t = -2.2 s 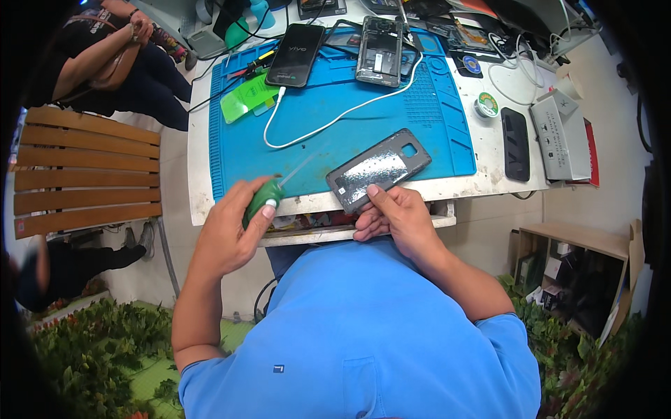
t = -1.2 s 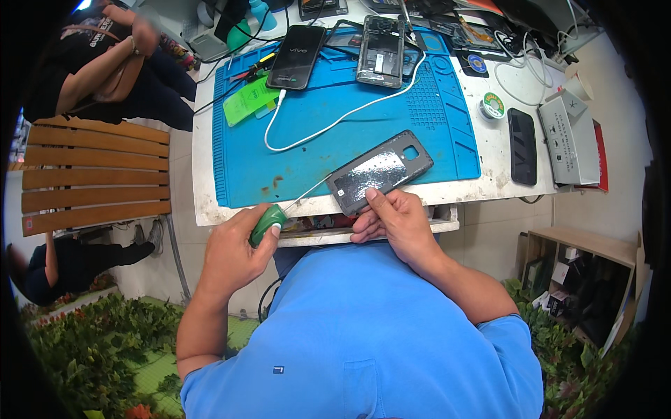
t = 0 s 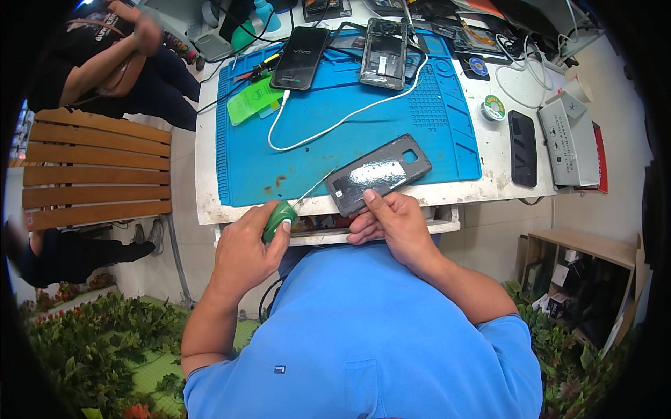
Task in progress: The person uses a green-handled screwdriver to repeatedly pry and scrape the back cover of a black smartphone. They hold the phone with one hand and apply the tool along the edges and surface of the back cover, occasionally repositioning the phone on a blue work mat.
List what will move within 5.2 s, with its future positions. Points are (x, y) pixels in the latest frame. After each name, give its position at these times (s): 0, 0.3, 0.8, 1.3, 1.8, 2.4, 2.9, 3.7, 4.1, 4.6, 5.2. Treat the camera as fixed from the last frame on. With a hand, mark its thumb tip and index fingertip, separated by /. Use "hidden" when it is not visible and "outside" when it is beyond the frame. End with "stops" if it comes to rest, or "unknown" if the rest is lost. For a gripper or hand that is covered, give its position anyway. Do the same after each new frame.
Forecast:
green-handled screwdriver: (281, 217) (279, 210) (298, 199) (290, 199) (295, 207) (279, 205) (281, 204) (276, 201) (275, 196) (279, 197) (283, 195)
black phone back cover: (379, 175) (383, 169) (383, 165) (381, 166) (384, 170) (374, 178) (374, 178) (380, 161) (384, 156) (388, 159) (390, 160)
left hand: (285, 225)/(280, 206) (279, 215)/(279, 197) (291, 204)/(310, 175) (278, 201)/(300, 173) (292, 211)/(298, 199) (288, 211)/(276, 194) (291, 208)/(280, 191) (285, 207)/(277, 187) (283, 204)/(277, 183) (287, 207)/(282, 183) (290, 203)/(285, 179)
right hand: (369, 187)/(358, 219) (376, 179)/(354, 206) (370, 192)/(354, 214) (406, 175)/(410, 150) (414, 191)/(404, 142) (400, 205)/(403, 162) (399, 205)/(402, 163) (394, 188)/(383, 159) (359, 192)/(344, 168) (368, 196)/(353, 174) (370, 198)/(355, 176)

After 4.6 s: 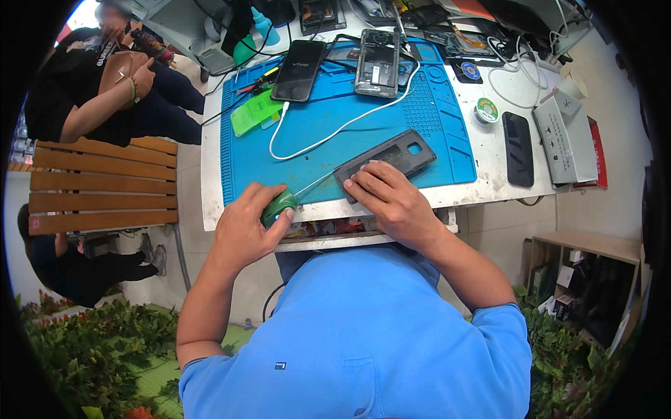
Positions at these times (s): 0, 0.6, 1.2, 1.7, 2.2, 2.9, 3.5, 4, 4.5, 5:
green-handled screwdriver: (281, 204) (284, 202) (291, 196) (283, 200) (288, 196) (291, 195) (297, 190) (290, 182) (302, 234) (263, 208)
left hand: (288, 213)/(283, 191) (291, 209)/(287, 187) (300, 204)/(294, 182) (290, 209)/(287, 185) (293, 207)/(292, 181) (295, 207)/(294, 180) (304, 201)/(301, 174) (298, 191)/(295, 165) (299, 254)/(319, 216) (269, 231)/(280, 197)
right hand: (366, 202)/(351, 181) (368, 203)/(352, 182) (368, 205)/(352, 184) (370, 206)/(354, 185) (375, 206)/(360, 189) (384, 205)/(366, 191) (382, 207)/(366, 191) (369, 206)/(358, 180) (377, 255)/(388, 247) (441, 229)/(444, 232)

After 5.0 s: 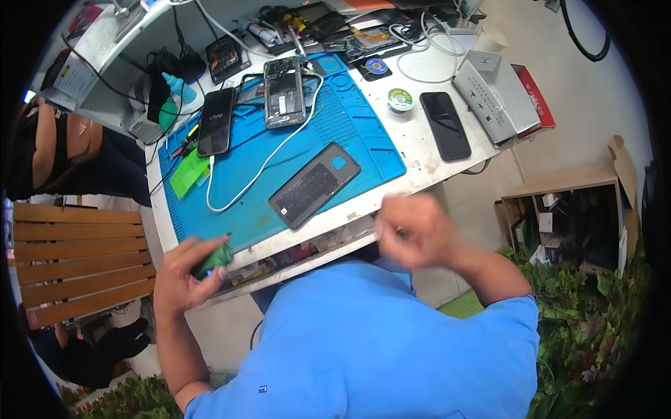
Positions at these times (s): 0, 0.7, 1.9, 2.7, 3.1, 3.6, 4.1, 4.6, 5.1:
green-handled screwdriver: (217, 259) (230, 248) (235, 232) (238, 225) (239, 222) (242, 218) (242, 212) (240, 221) (240, 221)
left hand: (228, 277)/(229, 245) (236, 262)/(232, 228) (239, 243)/(234, 216) (243, 234)/(240, 209) (244, 229)/(240, 203) (248, 226)/(245, 201) (247, 221)/(245, 194) (244, 228)/(240, 204) (245, 229)/(241, 203)
right hand: (382, 230)/(386, 231) (396, 162)/(393, 160) (306, 229)/(292, 208) (309, 228)/(295, 211) stops

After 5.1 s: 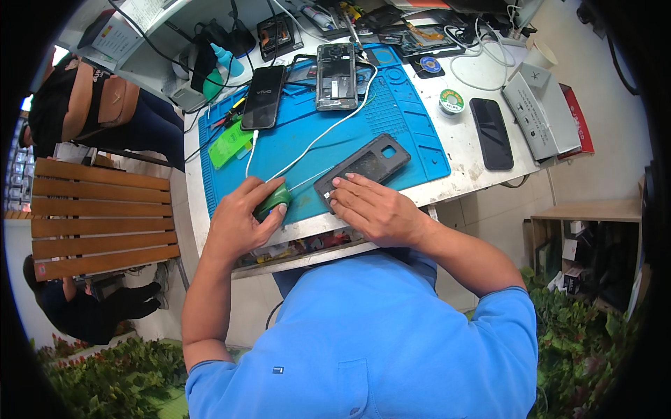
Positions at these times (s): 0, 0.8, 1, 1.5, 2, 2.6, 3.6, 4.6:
green-handled screwdriver: (276, 200) (282, 187) (288, 188) (292, 179) (265, 206) (271, 195) (269, 183) (280, 174)
left hand: (280, 209)/(280, 182) (285, 198)/(286, 172) (287, 197)/(288, 170) (298, 188)/(297, 162) (273, 215)/(270, 187) (277, 206)/(278, 178) (269, 195)/(277, 166) (282, 185)/(288, 158)
right hand: (348, 217)/(336, 201) (344, 218)/(334, 200) (340, 221)/(329, 201) (340, 220)/(332, 199) (340, 219)/(331, 202) (335, 218)/(328, 197) stops

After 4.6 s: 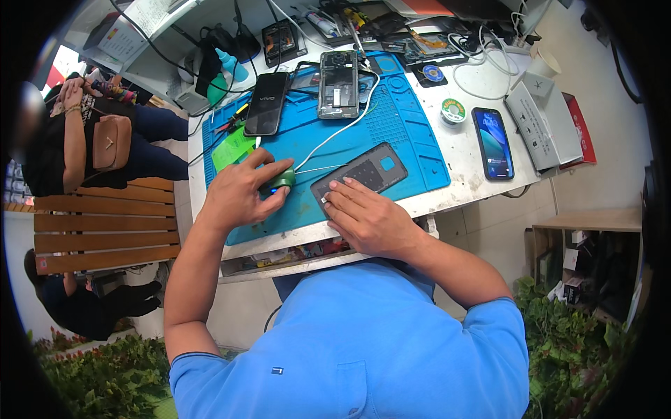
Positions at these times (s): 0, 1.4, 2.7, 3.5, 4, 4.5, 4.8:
green-handled screwdriver: (281, 180) (283, 196) (291, 200) (300, 191) (292, 189) stops
left hand: (283, 191)/(290, 164) (287, 207)/(288, 177) (297, 209)/(293, 181) (305, 200)/(302, 172) (299, 198)/(297, 170) (299, 197)/(296, 169) (294, 198)/(293, 170)

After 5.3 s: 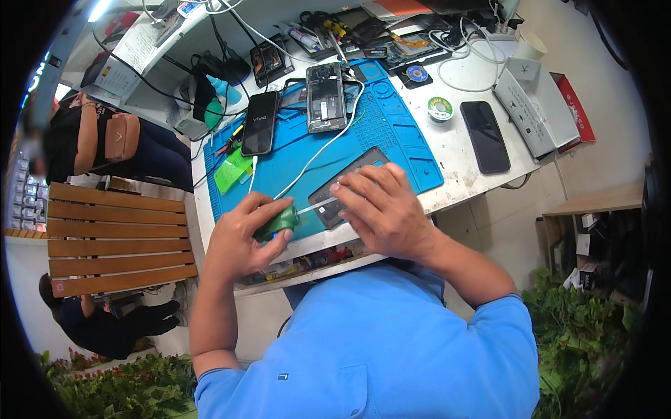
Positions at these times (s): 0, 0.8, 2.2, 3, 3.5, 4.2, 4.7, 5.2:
green-handled screwdriver: (281, 220) (262, 226) (326, 226) (290, 284) (291, 279) (281, 270) (297, 271) (298, 267)
black phone back cover: (352, 185) (352, 185) (366, 207) (341, 240) stops
left hand: (285, 234)/(289, 200) (267, 240)/(268, 207) (353, 259)/(326, 213) (295, 290)/(288, 273) (294, 284)/(289, 267) (289, 276)/(281, 260) (302, 277)/(292, 265) (303, 271)/(293, 259)
right hand: (347, 212)/(346, 196) (431, 180)/(429, 176) (357, 214)/(342, 209) (349, 220)/(320, 236) (340, 226)/(317, 237) (348, 228)/(328, 231) (339, 239)/(325, 228) (339, 238)/(323, 230)

